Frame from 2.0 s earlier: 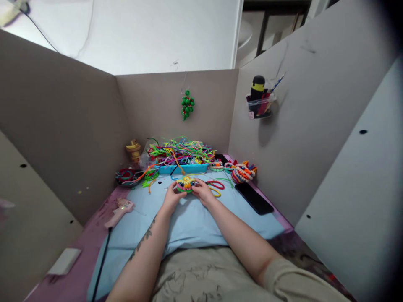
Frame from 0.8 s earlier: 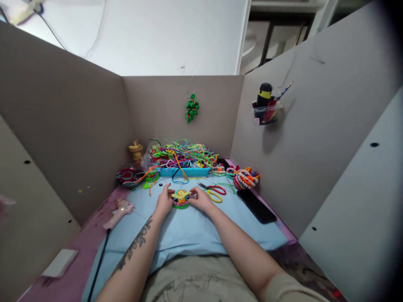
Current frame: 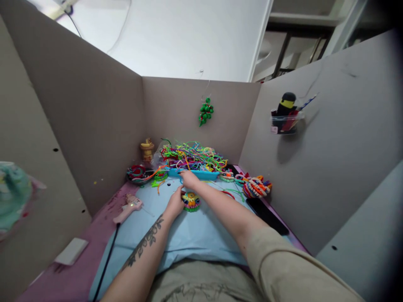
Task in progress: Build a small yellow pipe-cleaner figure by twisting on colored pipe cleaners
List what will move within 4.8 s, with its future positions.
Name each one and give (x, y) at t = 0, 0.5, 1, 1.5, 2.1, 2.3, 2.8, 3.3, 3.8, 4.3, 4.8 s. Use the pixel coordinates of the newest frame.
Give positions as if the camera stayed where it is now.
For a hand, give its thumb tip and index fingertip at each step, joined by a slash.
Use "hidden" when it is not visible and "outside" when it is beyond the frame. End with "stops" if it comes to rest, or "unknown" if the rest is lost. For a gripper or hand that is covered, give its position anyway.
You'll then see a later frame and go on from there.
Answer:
purple pipe cleaner: hidden hidden hidden (182, 182) (168, 182) (181, 176) (185, 179) (199, 174) (202, 178) (215, 182) (214, 180)
left hand: (182, 201)/(185, 186) (182, 201)/(185, 187) (181, 201)/(185, 189) (190, 190)/(192, 189) (187, 188)/(188, 187) (192, 191)/(192, 189) (193, 193)/(193, 195) (197, 200)/(194, 205) (197, 201)/(196, 206) (198, 201)/(198, 202) (197, 202)/(198, 202)
right hand: (183, 183)/(177, 179) (208, 168)/(205, 162) (195, 158)/(195, 155) (191, 200)/(185, 200) (202, 195)/(197, 193) (199, 196)/(194, 194) (199, 196)/(195, 195) (200, 196)/(197, 197) (197, 197)/(193, 195) (198, 195)/(197, 196) (199, 194)/(198, 194)

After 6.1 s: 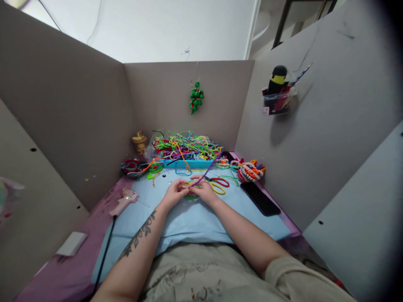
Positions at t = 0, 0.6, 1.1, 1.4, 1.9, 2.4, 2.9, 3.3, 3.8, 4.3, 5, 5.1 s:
yellow multicolored pipe-cleaner figure: (192, 193) (192, 193) (192, 193) (192, 193) (192, 193) (188, 189) (188, 185) stops
purple pipe cleaner: (207, 171) (198, 171) (206, 174) (210, 187) (209, 195) (195, 174) (190, 166) (182, 167) (177, 174) (182, 172) (171, 168) (170, 169)
left hand: (190, 190)/(188, 184) (190, 190)/(189, 194) (188, 188)/(188, 190) (187, 186)/(186, 189) (186, 185)/(187, 183) (178, 179)/(177, 179) (177, 179)/(176, 180) (183, 183)/(183, 185) (187, 187)/(187, 187) (188, 186)/(186, 188) (186, 186)/(183, 187) (187, 186)/(184, 185)

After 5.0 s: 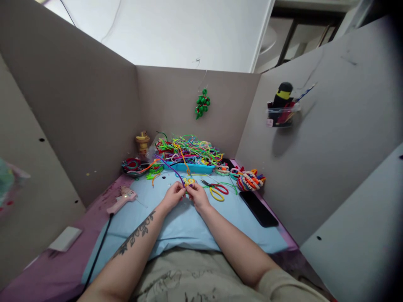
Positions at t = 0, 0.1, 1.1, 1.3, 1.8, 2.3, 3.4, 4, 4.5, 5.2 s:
purple pipe cleaner: (173, 169) (172, 170) (198, 172) (202, 176) (204, 180) (204, 179) (205, 179) (206, 181) (212, 179) (187, 188)

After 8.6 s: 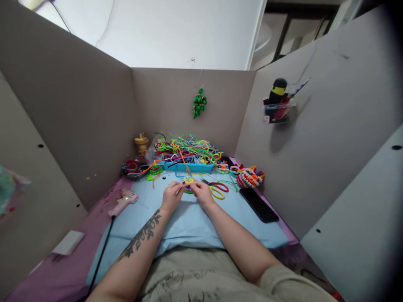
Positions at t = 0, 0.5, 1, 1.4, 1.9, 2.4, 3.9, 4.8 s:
right hand: (191, 183)/(191, 189) (187, 187)/(186, 186) (190, 185)/(188, 187) (190, 191)/(188, 191) (189, 192)/(187, 191) (190, 189)/(188, 190) (192, 190)/(190, 194) (196, 185)/(196, 188)

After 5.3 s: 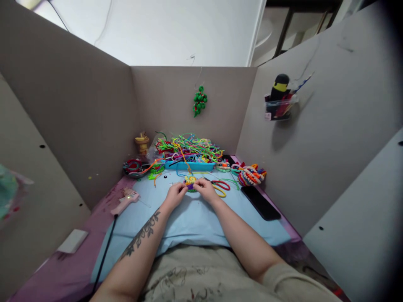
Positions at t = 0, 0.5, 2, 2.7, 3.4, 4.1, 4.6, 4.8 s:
right hand: (194, 185)/(195, 188) (191, 186)/(191, 188) (193, 183)/(193, 186) (192, 186)/(190, 185) (191, 193)/(190, 192) (191, 192)/(189, 190) (194, 185)/(195, 190) (195, 185)/(197, 189)

